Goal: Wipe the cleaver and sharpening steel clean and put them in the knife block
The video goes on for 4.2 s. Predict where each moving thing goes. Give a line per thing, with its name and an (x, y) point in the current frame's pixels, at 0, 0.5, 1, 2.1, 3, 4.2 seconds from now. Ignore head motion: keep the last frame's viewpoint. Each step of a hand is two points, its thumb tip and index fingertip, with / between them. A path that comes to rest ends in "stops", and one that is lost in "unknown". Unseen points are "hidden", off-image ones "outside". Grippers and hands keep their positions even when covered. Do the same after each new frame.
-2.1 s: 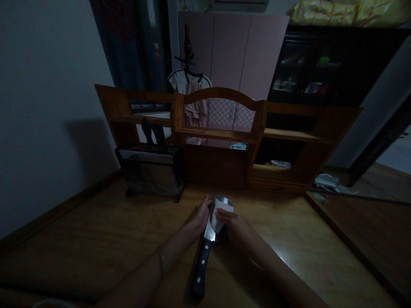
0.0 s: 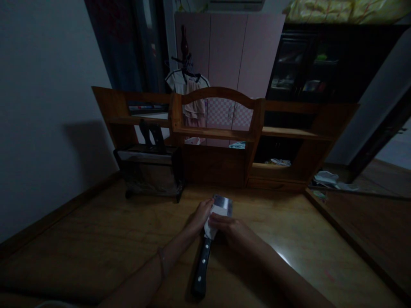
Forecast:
white paper wipe: (216, 220) (233, 221) (218, 218) hidden (226, 221) (217, 220)
right hand: (226, 230)/(208, 223) (240, 223)/(234, 230) (222, 231)/(206, 227) unknown

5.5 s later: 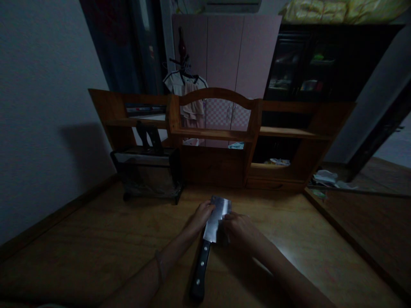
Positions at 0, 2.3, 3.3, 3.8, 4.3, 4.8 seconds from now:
white paper wipe: (225, 228) (226, 229) (213, 224) (216, 233) (220, 234) (220, 236)
right hand: (230, 230)/(226, 232) (230, 229)/(226, 232) (224, 234)/(210, 237) (225, 233)/(216, 239) (225, 234)/(221, 240) (223, 234)/(221, 240)

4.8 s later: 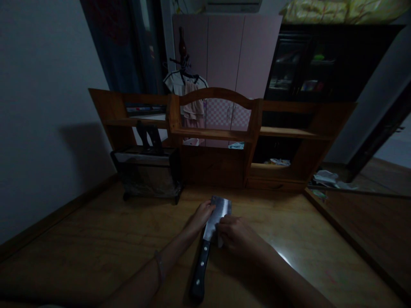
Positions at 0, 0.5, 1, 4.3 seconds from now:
white paper wipe: (220, 236) (215, 229) (226, 228) (222, 202)
left hand: (216, 206)/(217, 205) (216, 206)/(218, 205) (217, 206)/(218, 207) (208, 194)/(217, 206)
right hand: (223, 234)/(221, 240) (222, 233)/(214, 238) (232, 230)/(229, 235) (227, 217)/(214, 204)

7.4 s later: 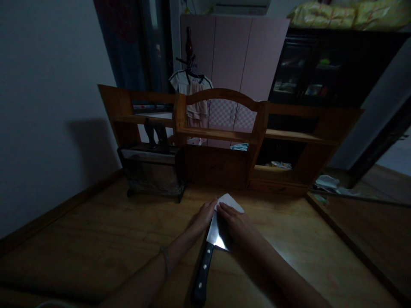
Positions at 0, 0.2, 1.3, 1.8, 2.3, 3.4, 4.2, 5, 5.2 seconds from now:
right hand: (232, 220)/(217, 206) (233, 220)/(218, 204) (233, 219)/(221, 205) (237, 217)/(227, 203) (234, 220)/(219, 205) (237, 218)/(224, 204) (235, 218)/(225, 204) (238, 217)/(225, 204) (229, 221)/(214, 208)

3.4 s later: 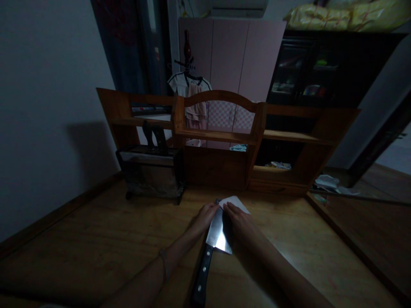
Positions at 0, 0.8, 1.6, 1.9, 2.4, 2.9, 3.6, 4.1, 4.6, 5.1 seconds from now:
white paper wipe: (234, 205) (235, 206) (234, 206) (225, 205) (230, 203) (240, 208) (235, 206) stops
right hand: (236, 219)/(223, 205) (235, 219)/(224, 205) (237, 218)/(225, 205) (228, 222)/(213, 209) (233, 218)/(221, 206) (237, 219)/(229, 206) (234, 223)/(225, 207) (236, 222)/(224, 207) stops

